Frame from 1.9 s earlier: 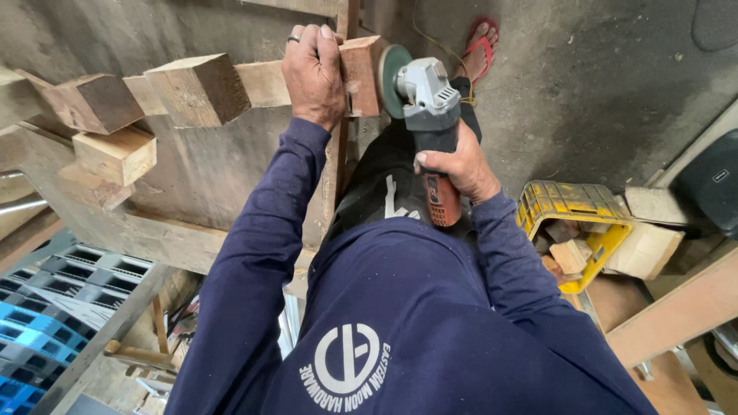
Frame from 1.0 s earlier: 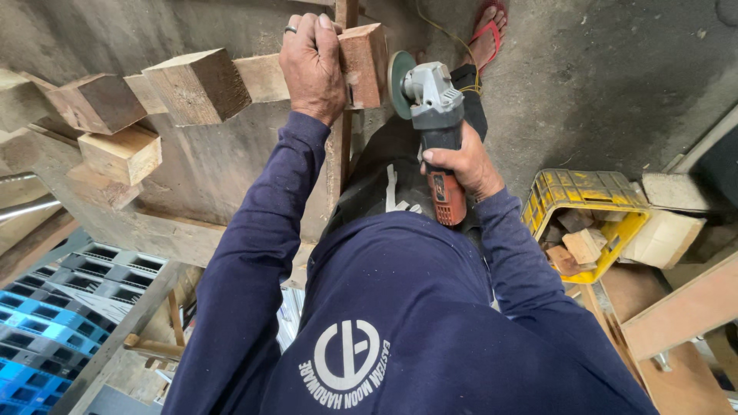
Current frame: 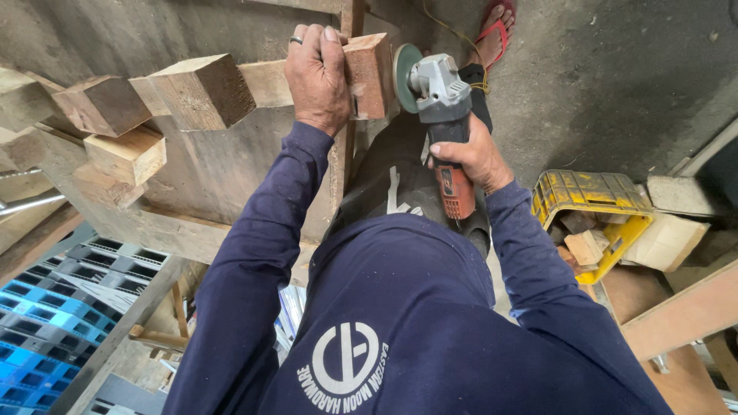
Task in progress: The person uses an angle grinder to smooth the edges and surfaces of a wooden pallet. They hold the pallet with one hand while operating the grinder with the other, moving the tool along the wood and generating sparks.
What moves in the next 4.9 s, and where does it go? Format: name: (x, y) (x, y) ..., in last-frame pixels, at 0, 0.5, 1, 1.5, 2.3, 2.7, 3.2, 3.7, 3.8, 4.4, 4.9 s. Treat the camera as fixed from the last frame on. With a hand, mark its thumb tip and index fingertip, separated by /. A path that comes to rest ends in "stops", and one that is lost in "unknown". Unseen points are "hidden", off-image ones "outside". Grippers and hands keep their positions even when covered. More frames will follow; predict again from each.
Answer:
orange and gray angle grinder: (447, 127) (447, 107) (451, 137) (455, 127) (453, 135) (453, 142) (454, 138) (455, 117) (454, 126) (449, 146) (450, 116)
right hand: (436, 147)/(436, 115) (436, 130)/(434, 100) (445, 157)/(439, 130) (448, 142)/(440, 114) (450, 151)/(440, 127) (448, 158)/(439, 133) (449, 153)/(439, 127) (449, 143)/(442, 111) (445, 142)/(438, 109) (439, 166)/(435, 121) (437, 143)/(436, 98)

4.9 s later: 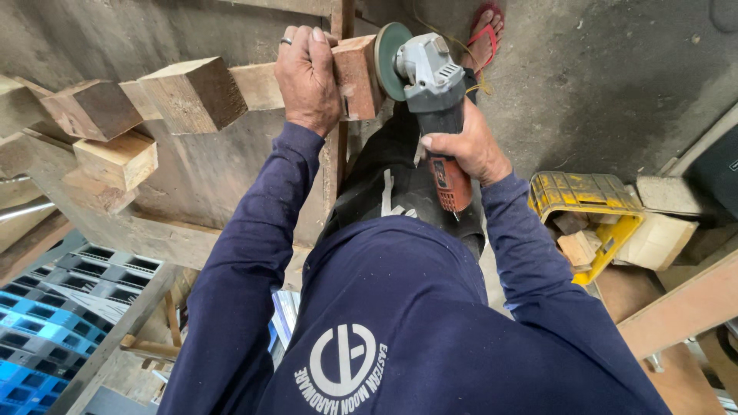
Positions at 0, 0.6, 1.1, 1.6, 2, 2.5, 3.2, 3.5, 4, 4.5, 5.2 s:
orange and gray angle grinder: (439, 116) (432, 124) (433, 162) (439, 143) (441, 121) (445, 135) (436, 130) (437, 156) (437, 134) (443, 149) (442, 161)
right hand: (427, 144)/(426, 99) (425, 146)/(425, 103) (423, 184)/(422, 141) (429, 164)/(425, 128) (432, 144)/(428, 110) (440, 155)/(431, 129) (431, 147)/(426, 125) (429, 179)/(424, 145) (429, 157)/(426, 132) (441, 167)/(432, 150) (440, 178)/(432, 159)

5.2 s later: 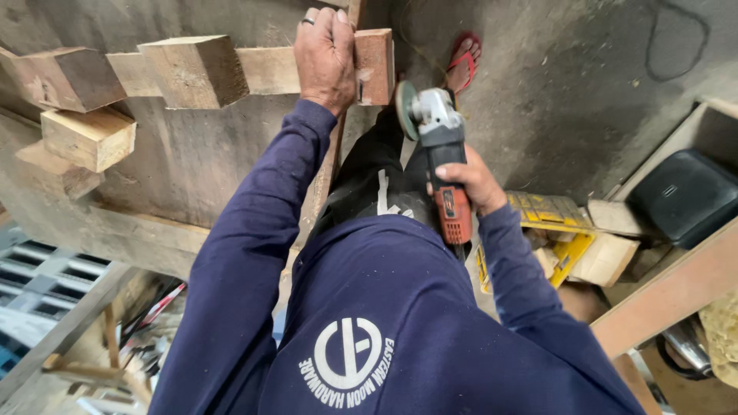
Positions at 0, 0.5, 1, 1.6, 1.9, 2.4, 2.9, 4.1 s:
orange and gray angle grinder: (445, 153) (523, 140) (540, 10) (446, 44) (337, 102) (196, 129) outside outside
wooden pallet plank with blocks: (194, 73) (213, 56) (223, 66) (216, 124) (172, 146) stops
left hand: (341, 13)/(339, 34) (309, 41)/(313, 32) (407, 80)/(320, 73) (356, 230)/(317, 203) (275, 253)/(262, 259) (320, 202)/(259, 194) (342, 107)/(283, 74) outside
right hand: (444, 168)/(434, 153) (501, 167)/(496, 140) (535, 62)/(513, 20) (459, 75)/(443, 61) (346, 124)/(340, 107) (199, 141)/(216, 137) outside outside

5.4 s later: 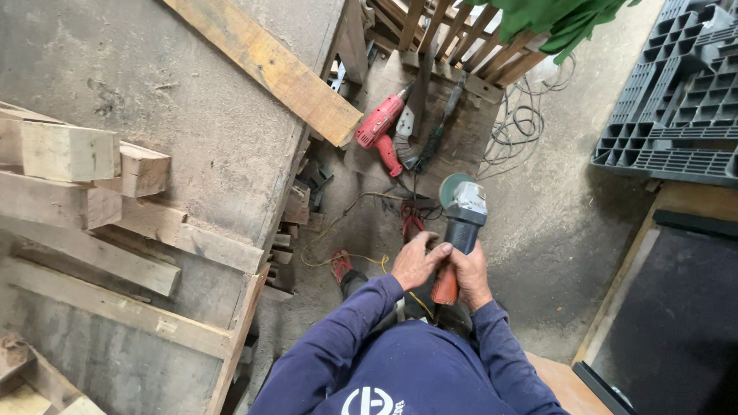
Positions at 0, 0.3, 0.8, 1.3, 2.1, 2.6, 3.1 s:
orange and gray angle grinder: (459, 236) (460, 231) (474, 215) (475, 150) (459, 155) stops
left hand: (446, 246)/(435, 238) (458, 254)/(447, 238) (474, 232)/(456, 216) (481, 161)/(462, 159) (469, 160)/(449, 154) (474, 157)/(448, 142) (471, 168)/(451, 155)
right hand: (450, 247)/(456, 237) (446, 245)/(453, 234) (460, 226)/(470, 217) (467, 158)/(475, 153) (462, 166)/(463, 159) (468, 150)/(459, 157) (453, 168)/(464, 153)

